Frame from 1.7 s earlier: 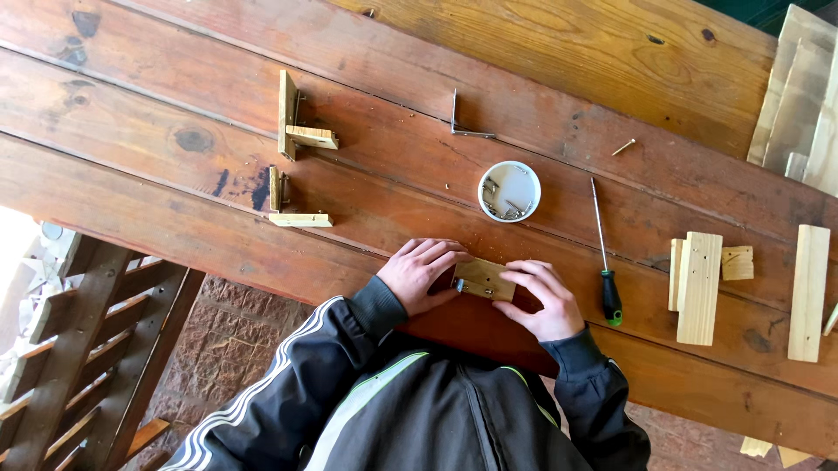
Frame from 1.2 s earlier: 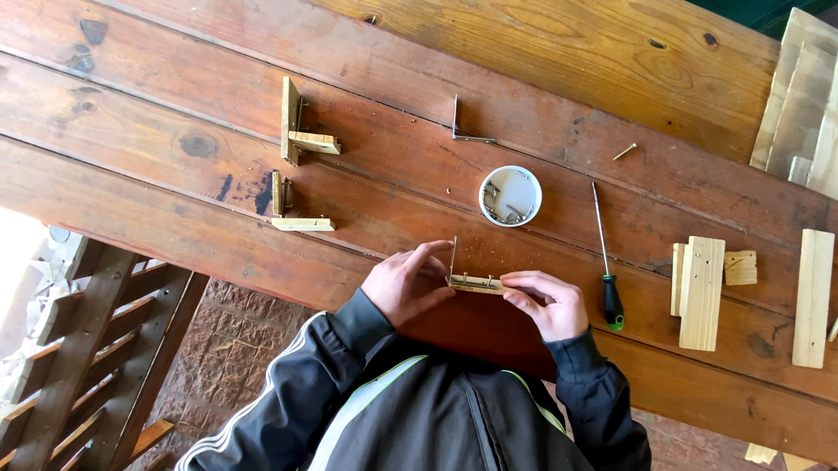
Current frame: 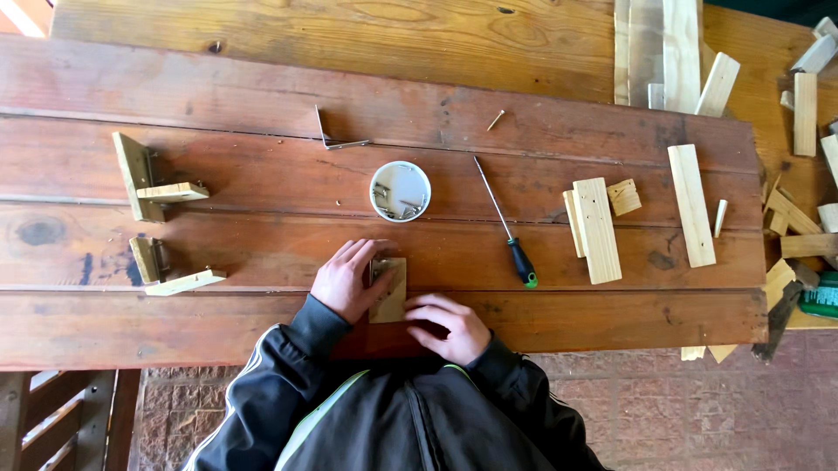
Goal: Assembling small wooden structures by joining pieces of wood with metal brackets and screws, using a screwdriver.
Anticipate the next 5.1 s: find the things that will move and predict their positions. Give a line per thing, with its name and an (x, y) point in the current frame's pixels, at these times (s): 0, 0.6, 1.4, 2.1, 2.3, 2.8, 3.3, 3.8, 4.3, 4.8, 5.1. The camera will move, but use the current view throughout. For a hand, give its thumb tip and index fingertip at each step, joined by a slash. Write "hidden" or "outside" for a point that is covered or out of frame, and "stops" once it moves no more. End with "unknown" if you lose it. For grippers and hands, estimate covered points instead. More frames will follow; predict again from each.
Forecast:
small wooden block with metal bracket: (389, 289) (388, 294) (371, 286) (360, 284) (375, 259) (393, 245) (396, 265) (400, 263) (390, 278) (387, 284) (386, 284)
long wooden plank with drilled holes: (597, 230) (597, 230) (448, 262) (436, 264) (436, 264) (436, 264) (452, 255) (450, 258) (443, 258) (434, 263) (435, 262)
left hand: (396, 273)/(393, 250) (381, 350)/(371, 262) (348, 318)/(337, 273) (343, 316)/(330, 271) (363, 309)/(333, 232) (400, 276)/(395, 229) (402, 286)/(403, 242) (400, 285)/(407, 243) (385, 292)/(393, 255) (384, 301)/(386, 262) (384, 298)/(387, 259)
right hand: (407, 328)/(403, 318) (574, 254)/(628, 216) (453, 290)/(454, 255) (399, 244)/(395, 240) (413, 244)/(411, 236) (431, 249)/(431, 239) (419, 269)/(418, 250) (429, 273)/(439, 242) (426, 276)/(428, 263) (423, 280)/(420, 266) (424, 281)/(420, 266)

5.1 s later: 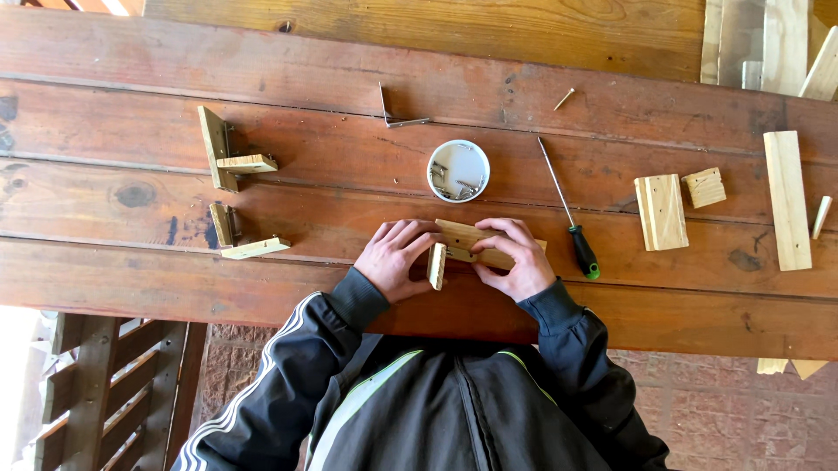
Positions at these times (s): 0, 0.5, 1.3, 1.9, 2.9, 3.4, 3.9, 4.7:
right hand: (475, 266)/(472, 251) (475, 267)/(471, 246) (445, 176)/(439, 169) (456, 171)/(460, 167) (453, 258)/(450, 244) (448, 255)/(450, 247) (449, 255)/(450, 246) (444, 259)/(454, 249)

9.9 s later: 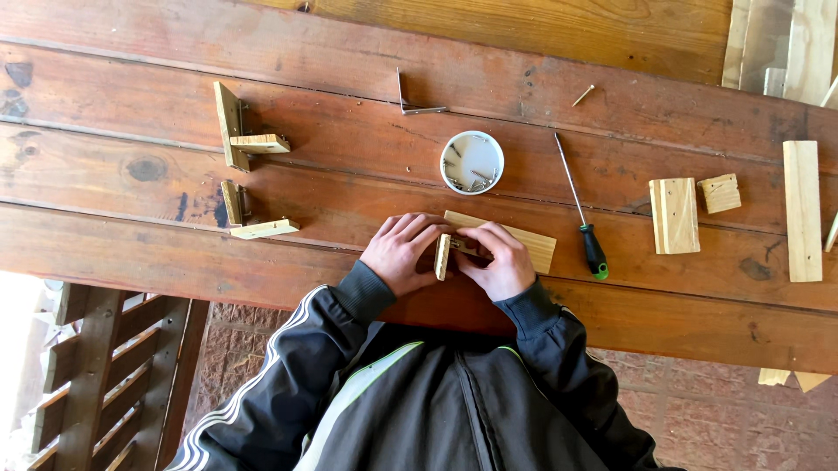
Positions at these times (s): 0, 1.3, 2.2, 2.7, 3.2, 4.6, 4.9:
screwdriver with black and green handle: (584, 224) (587, 224) (585, 249) (534, 239) (496, 240) (476, 235) (480, 223)
right hand: (450, 252)/(458, 237) (580, 251)/(603, 227) (609, 253)/(666, 228) (548, 241)/(590, 208) (510, 248)/(522, 198) (480, 246)/(480, 206) (498, 214)/(498, 176)

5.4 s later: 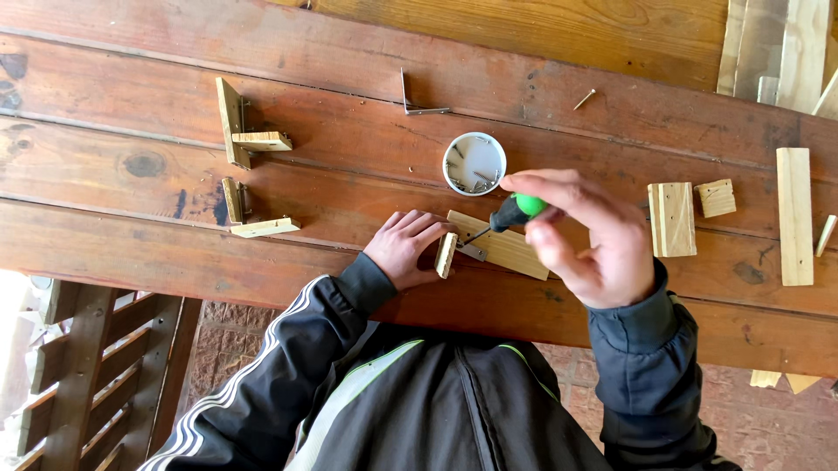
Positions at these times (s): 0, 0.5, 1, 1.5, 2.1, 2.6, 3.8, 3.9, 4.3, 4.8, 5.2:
screwdriver with black and green handle: (495, 224) (503, 231) (503, 219) (503, 222) (510, 226) (520, 235) (583, 241) stops
right hand: (529, 219)/(510, 177) (509, 236)/(535, 195) (512, 205)/(535, 165) (537, 223)/(520, 190) (513, 234)/(531, 195) (519, 230)/(576, 211) (587, 262)/(607, 244) (585, 260)/(603, 241) (484, 182)/(478, 175) (468, 176)/(465, 172) (472, 185)/(471, 184)

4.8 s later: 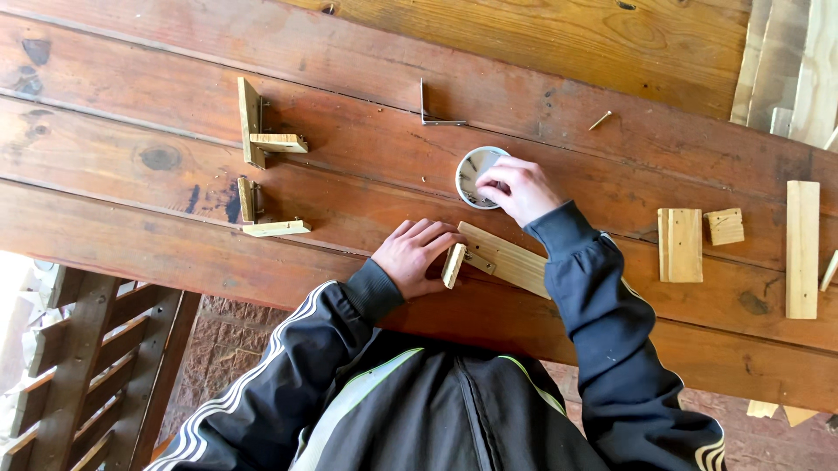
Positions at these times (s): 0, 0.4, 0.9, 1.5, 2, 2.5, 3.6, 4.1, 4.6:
small metal screw: hidden hidden (509, 189) (499, 258) (492, 258) stops
right hand: (480, 190)/(477, 185) (484, 199)/(483, 198) (510, 194)/(505, 185) (500, 260)/(502, 264) (496, 261)/(491, 257) (496, 260)/(494, 262) (486, 265)/(495, 258) (490, 263)/(492, 257) (540, 264)/(559, 238)

